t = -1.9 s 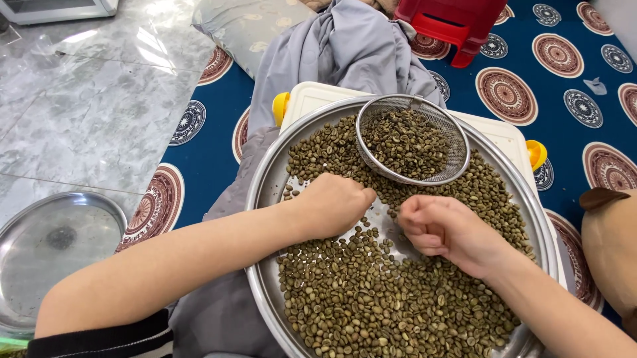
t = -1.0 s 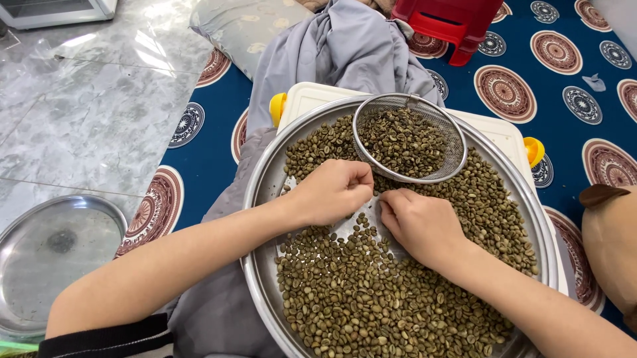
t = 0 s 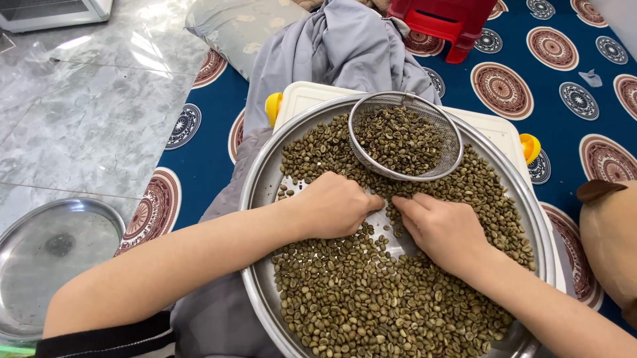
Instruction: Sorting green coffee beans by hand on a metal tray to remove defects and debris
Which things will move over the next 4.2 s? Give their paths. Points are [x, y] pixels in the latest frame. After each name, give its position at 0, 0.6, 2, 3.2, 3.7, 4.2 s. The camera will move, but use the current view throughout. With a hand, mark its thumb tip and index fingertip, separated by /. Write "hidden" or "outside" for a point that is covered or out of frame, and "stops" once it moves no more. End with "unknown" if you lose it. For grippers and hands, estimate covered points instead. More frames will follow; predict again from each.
left hand: [363, 205]/[375, 201] [368, 201]/[372, 195] [368, 202]/[368, 196] [388, 204]/[392, 205] [383, 212]/[383, 211] [376, 223]/[381, 238]
right hand: [406, 212]/[399, 202] [432, 202]/[418, 203] [401, 135]/[399, 134] [410, 224]/[422, 220] [414, 228]/[413, 226] [430, 217]/[422, 214]

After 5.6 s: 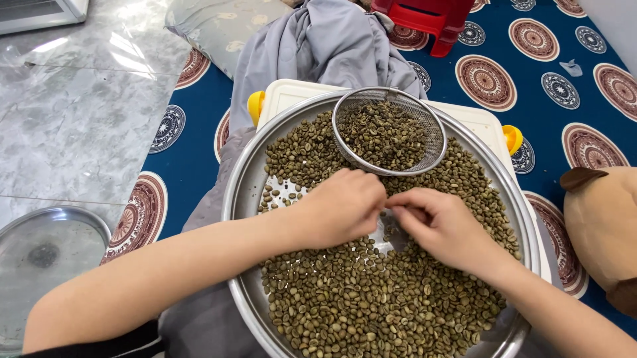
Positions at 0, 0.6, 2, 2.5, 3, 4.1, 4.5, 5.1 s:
left hand: [372, 205]/[376, 205] [357, 197]/[368, 189] [319, 180]/[333, 179] [299, 187]/[310, 191] [300, 238]/[314, 239] [260, 206]/[267, 205] [261, 201]/[269, 203] [278, 210]/[282, 210]
right hand: [401, 214]/[388, 208] [380, 221]/[373, 213] [368, 264]/[345, 258] [353, 211]/[353, 209] [397, 152]/[386, 146] [281, 206]/[280, 200] [285, 206]/[295, 201] [385, 128]/[380, 120]

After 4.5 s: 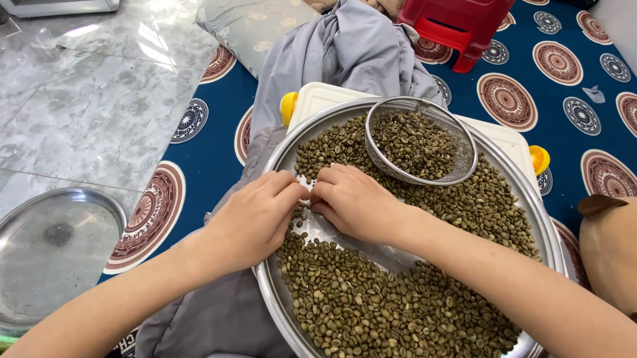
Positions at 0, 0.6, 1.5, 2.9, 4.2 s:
large round metal tray of coffee beans: [408, 244] [408, 244] [408, 244] [409, 243] [412, 213]
left hand: [294, 198]/[301, 201] [306, 208]/[308, 208] [292, 204]/[305, 200] [322, 121]/[312, 125] [320, 249]/[304, 243]
right hand: [312, 205]/[321, 200] [422, 136]/[418, 127] [319, 271]/[304, 219] [551, 310]/[552, 340] [527, 166]/[542, 192]

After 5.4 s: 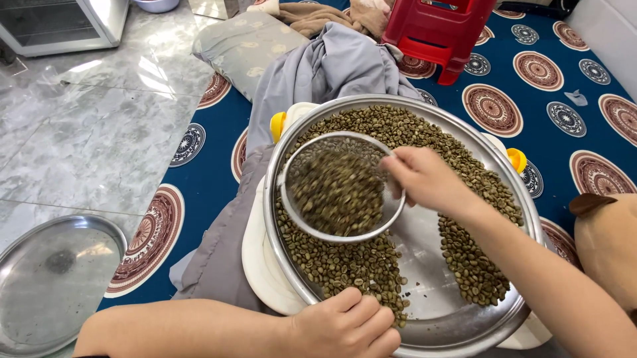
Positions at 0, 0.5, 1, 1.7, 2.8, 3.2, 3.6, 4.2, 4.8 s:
small round mesh strainer with beans: [343, 187] [431, 133] [413, 145] stops
left hand: [389, 323]/[375, 330] [400, 322]/[392, 332] [430, 311]/[427, 328] [359, 335]/[328, 322] [390, 225]/[390, 224] [381, 223]/[373, 221] [388, 224]/[384, 224] [402, 216]/[405, 229] [420, 280]/[414, 281]
right hand: [384, 164]/[387, 185] [476, 134]/[466, 145] [457, 144]/[448, 161] [399, 225]/[389, 213] [421, 211]/[410, 214] [398, 235]/[393, 232] [407, 235]/[402, 235] [456, 282]/[442, 271] [453, 287]/[446, 273]

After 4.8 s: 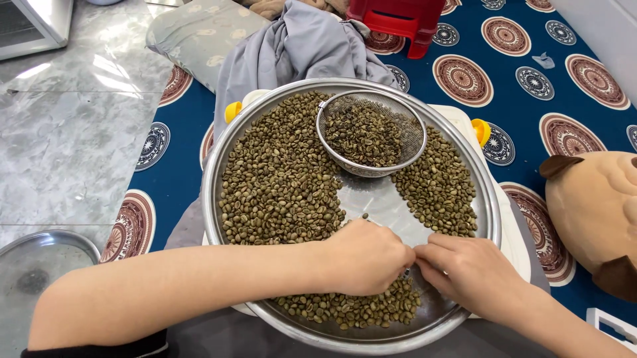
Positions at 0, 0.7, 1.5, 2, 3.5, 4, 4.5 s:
left hand: [391, 266]/[386, 267] [412, 276]/[401, 277] [368, 211]/[364, 228] [352, 209]/[352, 225] [344, 226]/[334, 220] [340, 235]/[335, 231] [347, 234]/[344, 234]
right hand: [426, 269]/[419, 256] [458, 230]/[451, 237] [429, 272]/[425, 263] [436, 231]/[438, 241] [405, 256]/[400, 246] [412, 251]/[405, 239] [408, 248]/[405, 237]

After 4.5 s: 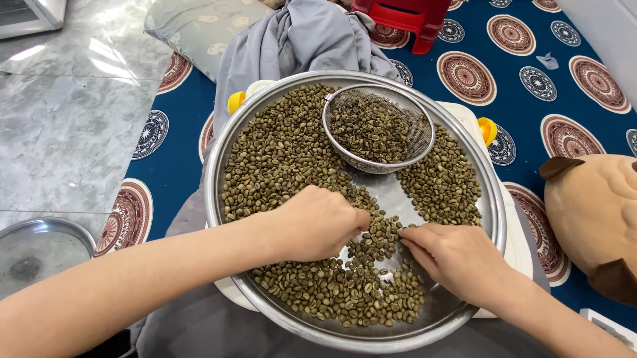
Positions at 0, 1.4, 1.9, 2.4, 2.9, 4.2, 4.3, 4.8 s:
left hand: [351, 229]/[347, 229] [387, 224]/[388, 234] [373, 242]/[371, 237] [372, 239]/[374, 233] [390, 240]/[383, 238] [364, 209]/[361, 221] [363, 210]/[361, 224] [357, 227]/[357, 230]
right hand: [411, 245]/[408, 235] [436, 222]/[421, 227] [411, 243]/[407, 229] [443, 218]/[432, 222] [415, 255]/[406, 245] [406, 248]/[395, 232] [406, 254]/[395, 232] [424, 219]/[414, 219]

